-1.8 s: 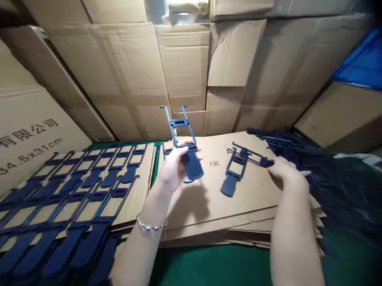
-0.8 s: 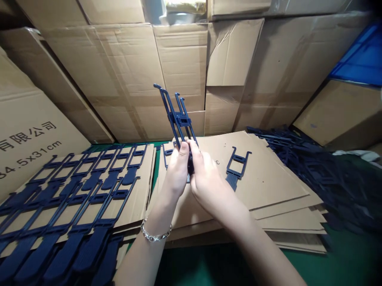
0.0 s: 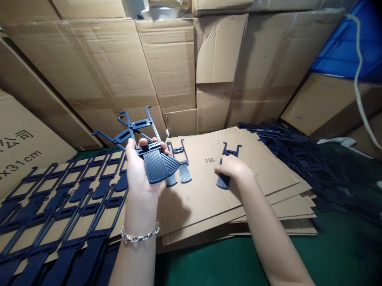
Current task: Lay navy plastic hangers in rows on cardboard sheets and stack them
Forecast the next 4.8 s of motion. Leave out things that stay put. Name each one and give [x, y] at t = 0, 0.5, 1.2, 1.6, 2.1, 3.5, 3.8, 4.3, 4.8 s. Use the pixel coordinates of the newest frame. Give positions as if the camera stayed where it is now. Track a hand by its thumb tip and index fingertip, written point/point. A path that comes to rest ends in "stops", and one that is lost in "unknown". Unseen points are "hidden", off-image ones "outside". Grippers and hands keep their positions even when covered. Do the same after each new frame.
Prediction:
navy plastic hanger: [137, 149] [125, 151] [132, 151] [149, 143] [167, 142] [164, 154] [168, 155] [171, 156] [176, 157]
navy plastic hanger: [149, 145] [136, 145] [139, 145] [168, 141] [185, 141] [211, 152] stops
navy plastic hanger: [227, 164] [204, 159] [198, 157] stops
left hand: [132, 137]/[146, 144] [117, 139]/[133, 144] [121, 139]/[137, 144] [155, 132]/[165, 144] [182, 140]/[189, 141] [165, 145]/[165, 136] [169, 146]/[169, 137] [175, 147]/[174, 139] [178, 150]/[177, 142]
right hand: [216, 170]/[218, 164] [203, 182]/[201, 169] [189, 181]/[194, 160] [193, 189]/[196, 153] [197, 174]/[199, 172] [213, 163]/[209, 156] [217, 165]/[211, 160] [212, 167]/[213, 165] [219, 169]/[214, 168]

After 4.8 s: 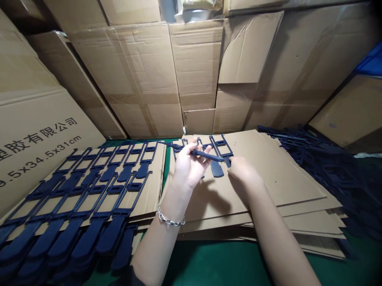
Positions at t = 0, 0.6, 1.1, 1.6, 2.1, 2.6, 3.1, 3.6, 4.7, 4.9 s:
navy plastic hanger: [194, 152] [201, 155] [201, 148] [251, 146] [245, 152] stops
left hand: [197, 145]/[196, 138] [200, 146]/[199, 140] [213, 139]/[218, 143] [251, 189]/[252, 178] [248, 231]/[245, 195] [258, 225]/[265, 197] [255, 220]/[264, 201] [258, 216]/[263, 199] [259, 215]/[263, 199] [256, 217]/[263, 199]
right hand: [234, 169]/[228, 167] [231, 167]/[228, 166] [215, 167]/[211, 169] [249, 159]/[256, 161] [248, 168]/[254, 164] [292, 148]/[299, 147] unknown

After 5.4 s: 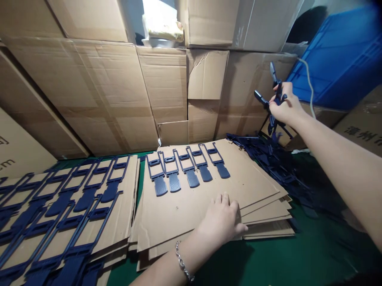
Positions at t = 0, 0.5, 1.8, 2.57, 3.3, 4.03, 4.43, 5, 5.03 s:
bunch of navy plastic hangers: [275, 103] [238, 98] [164, 156] [159, 157] [178, 156] [193, 158] [195, 160] [182, 171] [183, 172]
small bunch of navy plastic hangers: hidden hidden hidden [242, 142] [249, 137] [261, 130] [270, 130] [231, 149] [229, 150]
left hand: [249, 230]/[237, 205] [221, 161]/[201, 142] [164, 150]/[161, 144] [156, 153]/[156, 147] [176, 151]/[176, 143] [196, 154]/[194, 150] [200, 150]/[198, 145] [206, 159]/[211, 148] [209, 160]/[215, 150]
right hand: [273, 103]/[274, 88] [237, 101]/[241, 77] [269, 171]/[265, 168] [238, 142]/[244, 143] unknown

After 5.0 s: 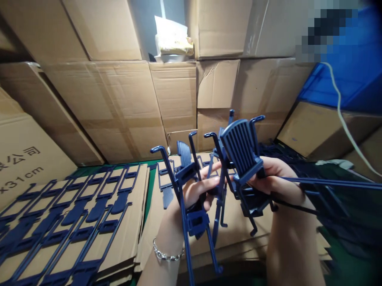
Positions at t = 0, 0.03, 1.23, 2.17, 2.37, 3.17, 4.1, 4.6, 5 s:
bunch of navy plastic hangers: [192, 189] [193, 191] [186, 186] [196, 188] [190, 181] [181, 176] stops
small bunch of navy plastic hangers: [247, 167] [244, 168] [277, 170] [227, 178] [218, 168] [204, 167] [198, 166] stops
navy plastic hanger: hidden hidden hidden [269, 174] [271, 168] [267, 180] [258, 180] [256, 174] [251, 171]
left hand: [219, 177]/[224, 162] [223, 179]/[228, 166] [213, 166]/[209, 165] [220, 172]/[220, 173] [211, 166]/[208, 161] [189, 157]/[189, 156] unknown

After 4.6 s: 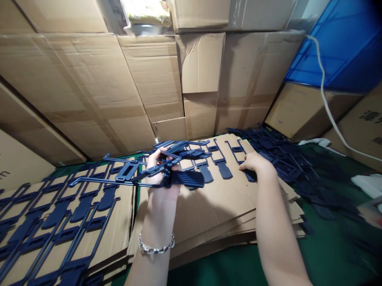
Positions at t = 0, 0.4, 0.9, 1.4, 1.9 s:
bunch of navy plastic hangers: [161, 166] [161, 166] [181, 172] [188, 187] [178, 195]
small bunch of navy plastic hangers: [180, 155] [181, 156] [201, 164] [211, 185] [196, 194]
navy plastic hanger: [243, 159] [239, 156] [231, 152] [233, 153] [235, 154]
navy plastic hanger: hidden hidden hidden [206, 169] [260, 89]
left hand: [163, 151]/[161, 153] [163, 149]/[162, 153] [181, 151]/[185, 146] [191, 154]/[198, 151] [171, 152]/[179, 146]
right hand: [240, 168]/[244, 165] [240, 167]/[237, 158] [233, 159]/[231, 148] [217, 152]/[205, 138] [246, 123]/[239, 127]

